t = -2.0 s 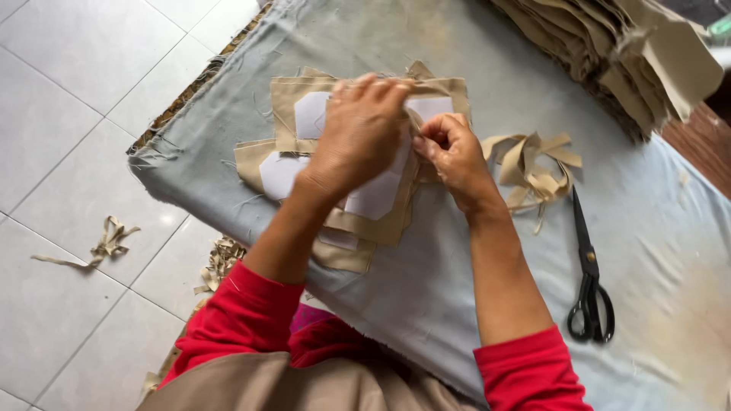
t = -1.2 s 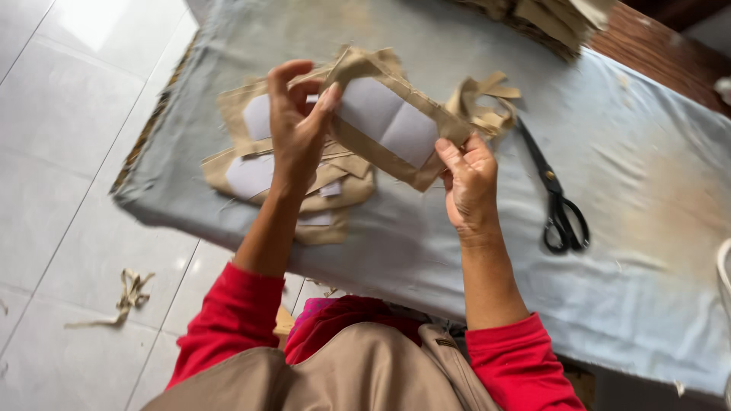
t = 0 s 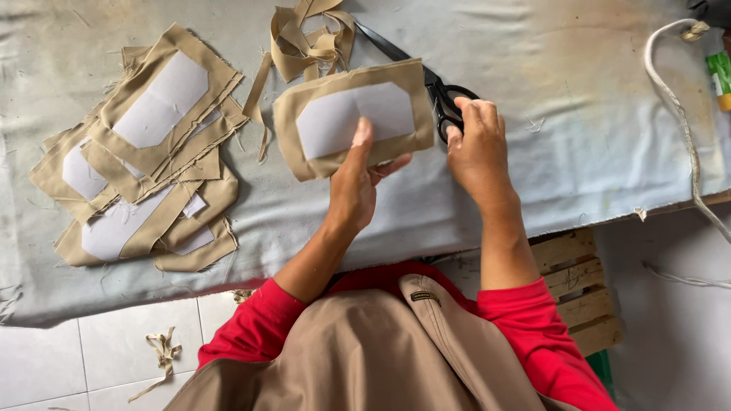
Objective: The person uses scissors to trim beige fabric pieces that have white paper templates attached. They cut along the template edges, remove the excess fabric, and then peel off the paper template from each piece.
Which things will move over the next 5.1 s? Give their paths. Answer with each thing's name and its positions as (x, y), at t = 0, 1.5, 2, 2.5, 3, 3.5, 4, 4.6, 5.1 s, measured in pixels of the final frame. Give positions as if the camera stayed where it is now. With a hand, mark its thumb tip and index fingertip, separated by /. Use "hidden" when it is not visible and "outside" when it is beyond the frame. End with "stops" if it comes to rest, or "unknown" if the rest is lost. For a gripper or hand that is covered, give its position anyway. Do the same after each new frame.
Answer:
beige fabric piece with white template: (354, 119) (296, 44) (308, 40) (313, 45) (331, 56) (337, 61) (337, 59) (324, 53) (334, 62)
black scissors: (432, 82) (379, 130) (389, 133) (394, 142) (404, 135) (408, 136) (408, 138) (403, 147) (408, 149)
left hand: (366, 120)/(382, 118) (340, 45)/(340, 38) (355, 44)/(344, 48) (364, 53)/(328, 43) (389, 70)/(357, 48) (390, 80)/(358, 48) (390, 80)/(358, 49) (355, 103)/(357, 84) (355, 116)/(359, 97)
right hand: (451, 125)/(456, 102) (386, 193)/(381, 190) (387, 190)/(388, 197) (387, 194)/(392, 208) (394, 188)/(393, 197) (402, 186)/(396, 198) (395, 187)/(398, 203) (396, 204)/(395, 208) (411, 202)/(400, 209)

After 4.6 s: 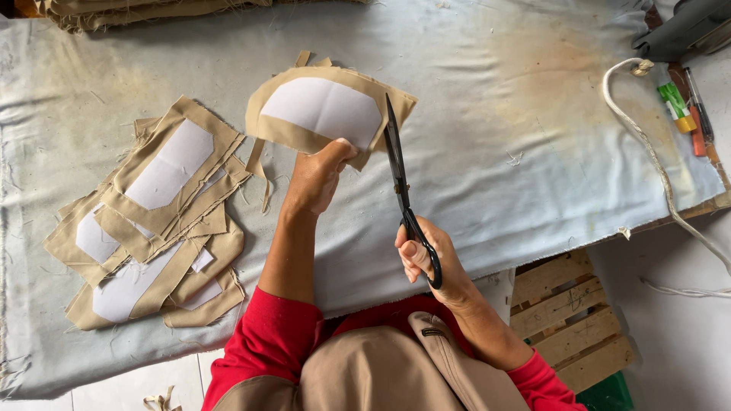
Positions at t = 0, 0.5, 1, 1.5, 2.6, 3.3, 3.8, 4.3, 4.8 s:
beige fabric piece with white template: (323, 111) (332, 118) (335, 118) (324, 111) (335, 122) (336, 124) (353, 129) (355, 121) (356, 121)
black scissors: (402, 191) (407, 193) (407, 196) (406, 203) (406, 212) (406, 211) (412, 206) (404, 184) (404, 188)
left hand: (353, 152)/(354, 135) (354, 163)/(357, 146) (354, 166)/(360, 140) (354, 130)/(344, 108) (360, 160)/(355, 134) (361, 161)/(355, 130) (375, 165)/(366, 127) (367, 134)/(331, 64) (366, 134)/(331, 63)
right hand: (398, 242)/(397, 245) (413, 240)/(403, 246) (406, 239)/(404, 251) (400, 251)/(407, 261) (409, 258)/(409, 267) (405, 261)/(411, 268) (407, 252)/(412, 265) (403, 228)/(399, 239) (398, 232)/(401, 247)

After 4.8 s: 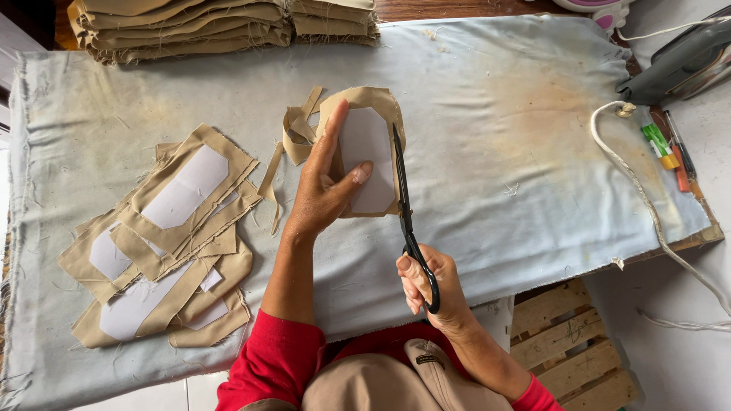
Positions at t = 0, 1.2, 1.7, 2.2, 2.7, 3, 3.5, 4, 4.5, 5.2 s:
beige fabric piece with white template: (363, 154) (367, 186) (367, 189) (350, 130) (327, 137) (337, 141) (340, 143) (354, 151) (358, 153) (333, 142)
black scissors: (405, 216) (416, 223) (420, 227) (420, 216) (403, 223) (407, 211) (411, 212) (419, 205) (424, 202) (415, 216)
left hand: (372, 166)/(343, 103) (360, 200)/(369, 136) (359, 205)/(374, 142) (269, 159)/(341, 110) (335, 144)/(348, 129) (352, 147)/(374, 135) (361, 149)/(380, 140) (377, 156)/(404, 158) (380, 163)/(396, 159) (350, 149)/(364, 141)
right hand: (399, 258)/(402, 273) (416, 271)/(414, 276) (418, 272)/(420, 283) (412, 258)/(415, 278) (397, 272)/(404, 278) (408, 257)/(400, 264) (403, 256)/(404, 271) (412, 248)/(408, 262) (415, 246)/(410, 260) (419, 266)/(412, 272)

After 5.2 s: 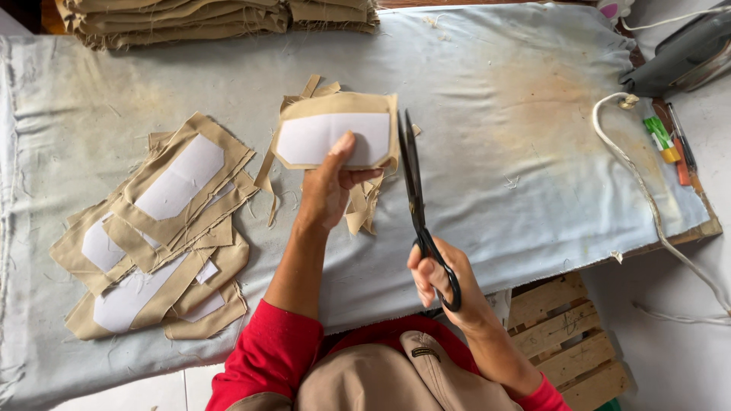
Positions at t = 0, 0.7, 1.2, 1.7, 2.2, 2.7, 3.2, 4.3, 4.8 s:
beige fabric piece with white template: (335, 132) (325, 131) (328, 132) (325, 132) (325, 131) (328, 129) (396, 163) (339, 91) (342, 91)
black scissors: (417, 209) (423, 242) (424, 240) (414, 241) (412, 238) (428, 225) (474, 118) (411, 228) (412, 226)
left hand: (352, 140)/(366, 132) (346, 142)/(360, 145) (347, 139)/(365, 142) (341, 131)/(368, 135) (342, 130)/(366, 140) (344, 132)/(375, 134) (330, 166)/(349, 158) (327, 122)/(339, 121) (329, 122)/(342, 121)
right hand: (420, 259)/(413, 266) (424, 291)/(440, 299) (425, 287)/(437, 296) (414, 289)/(424, 294) (412, 285)/(423, 294) (421, 273)/(420, 275) (444, 167)/(452, 175) (415, 274)/(422, 279) (414, 271)/(423, 279)

